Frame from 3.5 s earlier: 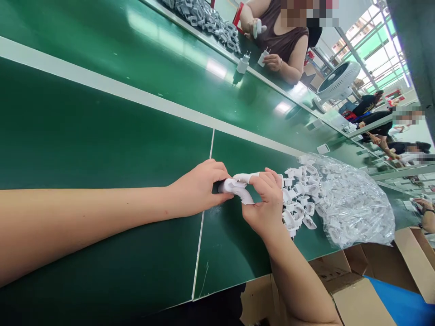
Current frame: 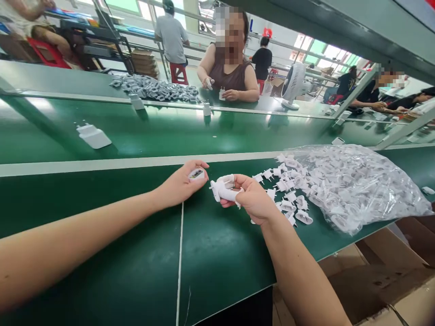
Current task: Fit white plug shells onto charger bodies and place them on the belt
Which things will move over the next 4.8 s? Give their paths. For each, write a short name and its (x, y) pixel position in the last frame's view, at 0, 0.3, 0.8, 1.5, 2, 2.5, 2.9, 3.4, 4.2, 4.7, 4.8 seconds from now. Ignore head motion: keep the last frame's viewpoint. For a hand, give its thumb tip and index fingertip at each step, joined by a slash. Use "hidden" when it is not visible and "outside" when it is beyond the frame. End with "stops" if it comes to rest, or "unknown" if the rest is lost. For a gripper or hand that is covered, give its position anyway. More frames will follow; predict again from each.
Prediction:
white charger body: (196, 175) (192, 203) (191, 201) (186, 203) (183, 204) (168, 195) (172, 199) (169, 199) (170, 197) (176, 193) (178, 194)
white two-pin plug shell: (219, 188) (208, 184) (192, 196) (189, 200) (194, 201) (186, 193) (188, 188) (186, 184) (189, 180) stops
left hand: (209, 176)/(208, 166) (207, 210)/(212, 184) (207, 212)/(210, 205) (207, 211)/(207, 207) (206, 210)/(206, 206) (187, 202)/(200, 193) (190, 193)/(204, 198) (191, 186)/(203, 201) (189, 210)/(191, 185) (190, 203)/(184, 182) (190, 203)/(184, 185)
right hand: (215, 199)/(215, 182) (208, 191)/(214, 183) (206, 199)/(202, 194) (205, 198)/(199, 196) (202, 202)/(202, 185) (201, 204)/(201, 190) (199, 206)/(204, 189) (189, 223)/(194, 183) (193, 218)/(201, 183) (192, 212)/(206, 181) (194, 212)/(205, 184)

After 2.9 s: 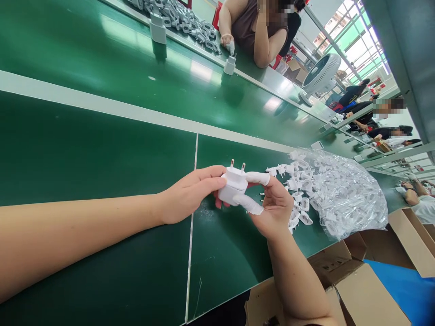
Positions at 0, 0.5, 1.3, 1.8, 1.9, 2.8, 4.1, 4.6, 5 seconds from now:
white charger body: (231, 189) (234, 191) (247, 193) (241, 185) (241, 185) (242, 187) hidden (185, 88) (185, 88)
white two-pin plug shell: (236, 175) (237, 171) (252, 170) (246, 163) (245, 164) (248, 167) hidden (184, 70) (184, 70)
white charger body: (317, 146) (317, 146) (317, 146) (317, 146) (317, 146) (317, 146) (317, 146) (285, 130) (270, 185)
white two-pin plug shell: hidden hidden hidden hidden hidden hidden (271, 166) (284, 164) (265, 169)
left hand: (231, 179)/(239, 187) (233, 171)/(240, 191) (231, 200)/(254, 176) (226, 189)/(240, 169) (225, 190)/(237, 172) (226, 193)/(237, 185) unknown
right hand: (235, 195)/(247, 179) (226, 214)/(245, 171) (237, 211)/(260, 175) (235, 204)/(266, 175) (235, 203)/(262, 178) (238, 202)/(264, 181) (271, 172)/(268, 166) (285, 166)/(286, 157) (265, 175)/(267, 164)

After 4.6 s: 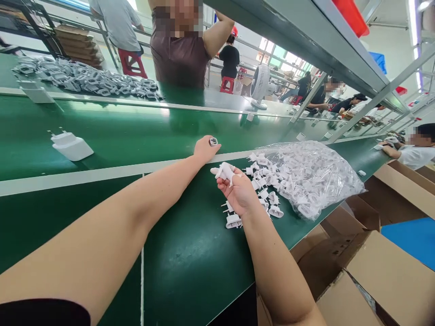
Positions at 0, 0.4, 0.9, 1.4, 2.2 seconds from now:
white charger body: (213, 142) (171, 202) (162, 220) (164, 221) (155, 225)
white two-pin plug shell: (223, 171) (200, 184) (162, 216) (162, 218) (166, 218)
left hand: (220, 145)/(214, 140) (190, 199)/(187, 189) (178, 226)/(180, 218) (175, 225)/(180, 220) (176, 226)/(179, 222)
right hand: (222, 173)/(223, 165) (201, 189)/(202, 178) (174, 213)/(166, 211) (174, 211)/(165, 214) (180, 212)/(170, 214)

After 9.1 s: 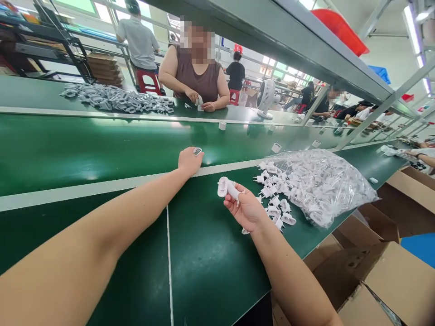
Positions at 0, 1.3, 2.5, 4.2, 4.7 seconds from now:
white charger body: (198, 152) (166, 235) (148, 240) (114, 163) (114, 163)
white two-pin plug shell: (223, 187) (152, 233) (147, 237) (107, 156) (107, 156)
white charger body: (276, 148) (276, 148) (276, 148) (276, 148) (208, 164)
white two-pin plug shell: hidden hidden hidden (241, 203) (234, 189)
left hand: (205, 154)/(201, 153) (199, 236)/(198, 232) (197, 236)/(197, 234) (187, 152)/(167, 134) (212, 165)/(208, 154)
right hand: (223, 189)/(225, 184) (196, 224)/(187, 223) (196, 223)/(186, 222) (249, 207)/(237, 199) (231, 196)/(233, 184)

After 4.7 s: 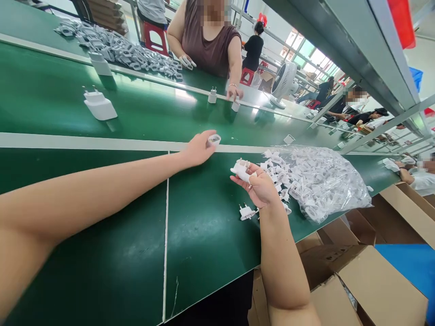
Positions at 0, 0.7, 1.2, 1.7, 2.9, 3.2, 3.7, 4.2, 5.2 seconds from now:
white charger body: (213, 140) (189, 197) (182, 198) (179, 198) (180, 200) (181, 200) (188, 200) (145, 112) (109, 113)
white two-pin plug shell: (239, 169) (198, 176) (185, 194) (177, 194) (177, 196) (181, 195) (188, 197) (141, 102) (101, 102)
white charger body: (288, 139) (288, 139) (288, 139) (288, 139) (288, 139) (288, 139) (288, 139) (288, 139) (206, 174)
white two-pin plug shell: hidden hidden hidden hidden hidden hidden hidden (246, 181) (233, 173)
left hand: (218, 143)/(215, 131) (203, 206)/(204, 197) (202, 205)/(205, 200) (200, 204)/(204, 202) (200, 205)/(203, 204) (201, 204)/(203, 203) (204, 200)/(204, 192) (167, 113)/(148, 108) (207, 179)/(211, 162)
right hand: (236, 175)/(238, 165) (213, 181)/(217, 174) (211, 194)/(200, 184) (202, 192)/(194, 190) (204, 192)/(196, 193) (208, 194)/(197, 196) (211, 192)/(218, 162) (252, 188)/(243, 177) (234, 175)/(236, 170)

